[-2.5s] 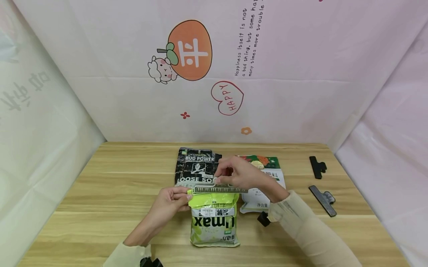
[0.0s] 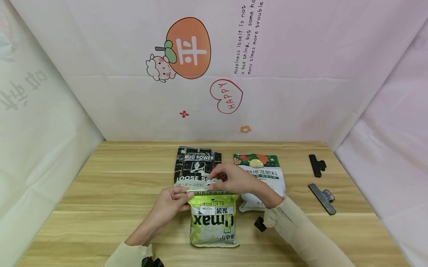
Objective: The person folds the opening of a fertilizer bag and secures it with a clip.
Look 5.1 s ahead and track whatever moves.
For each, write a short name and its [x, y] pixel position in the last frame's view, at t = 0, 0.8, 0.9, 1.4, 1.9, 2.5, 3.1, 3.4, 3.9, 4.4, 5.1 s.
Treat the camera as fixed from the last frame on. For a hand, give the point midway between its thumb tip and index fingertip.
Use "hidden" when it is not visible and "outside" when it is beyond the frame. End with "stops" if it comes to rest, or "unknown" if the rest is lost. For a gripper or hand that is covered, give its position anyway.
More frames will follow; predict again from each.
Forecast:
lime green Umax fertilizer bag: [213, 219] [213, 219] [214, 219] [213, 219] [213, 219] [212, 220] [210, 218] [207, 215] [199, 207] [186, 196] [167, 183]
piano-key patterned clip: [214, 191] [214, 191] [214, 191] [214, 191] [214, 191] [213, 192] [210, 189] [208, 185] [199, 178] [186, 168] [168, 158]
left hand: [197, 194] [196, 193] [196, 193] [196, 193] [196, 193] [197, 192] [195, 191] [191, 187] [182, 181] [172, 172] [156, 162]
right hand: [212, 185] [239, 188] [243, 194] [244, 226] [236, 234] [229, 236] [225, 233] [224, 232] [217, 224] [208, 212] [186, 198]

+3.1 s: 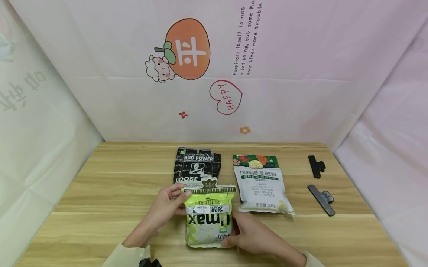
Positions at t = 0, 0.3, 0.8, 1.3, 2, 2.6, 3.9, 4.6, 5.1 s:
lime green Umax fertilizer bag: [209, 219] [206, 216] [198, 208] [185, 197] [166, 184] [152, 175] [145, 173] stops
piano-key patterned clip: [209, 190] [207, 186] [198, 179] [185, 169] [167, 159] [155, 151] [149, 154] stops
left hand: [194, 192] [190, 188] [181, 181] [171, 173] [155, 163] [143, 155] [137, 157] stops
right hand: [224, 234] [223, 233] [216, 226] [207, 213] [185, 199] [171, 185] [158, 186] stops

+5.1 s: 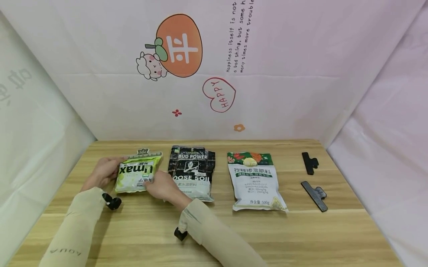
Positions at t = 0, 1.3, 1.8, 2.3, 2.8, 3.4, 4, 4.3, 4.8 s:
left hand: [130, 159] [155, 152] [170, 162] [175, 168] [178, 169] [185, 177] [181, 166] [181, 166] [183, 176]
right hand: [151, 187] [180, 168] [205, 164] [216, 168] [211, 176] [214, 173] [217, 171] [218, 172] [223, 176]

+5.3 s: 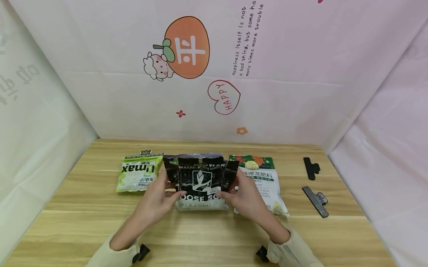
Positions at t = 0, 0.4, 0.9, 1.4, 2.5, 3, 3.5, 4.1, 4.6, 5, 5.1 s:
black and white Bud Power bag: [201, 185] [202, 191] stops
left hand: [184, 181] [186, 191] [185, 192] [183, 192] [185, 177] [183, 175] [176, 176] [178, 179] [178, 180] [180, 181] [182, 183]
right hand: [223, 184] [224, 194] [224, 197] [226, 196] [226, 179] [227, 179] [230, 177] [233, 181] [234, 182] [231, 185] [230, 185]

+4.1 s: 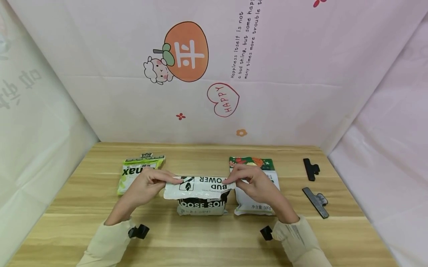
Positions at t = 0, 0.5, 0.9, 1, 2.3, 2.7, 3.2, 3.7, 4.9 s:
right hand: [233, 182] [234, 183] [230, 186] [230, 186] [230, 181] [231, 181] [231, 180] [232, 179] [234, 170]

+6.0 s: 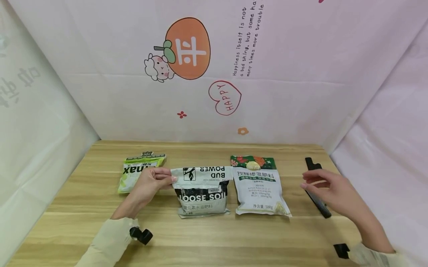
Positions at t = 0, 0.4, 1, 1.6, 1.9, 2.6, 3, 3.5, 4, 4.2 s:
long black clip: [318, 202] [318, 202] [319, 202] [319, 202] [317, 202] [298, 176] [281, 167] [252, 156] [231, 154] [226, 153]
right hand: [306, 180] [321, 187] [328, 201] [329, 204] [328, 202] [304, 174] [288, 166] [259, 157] [238, 155] [233, 155]

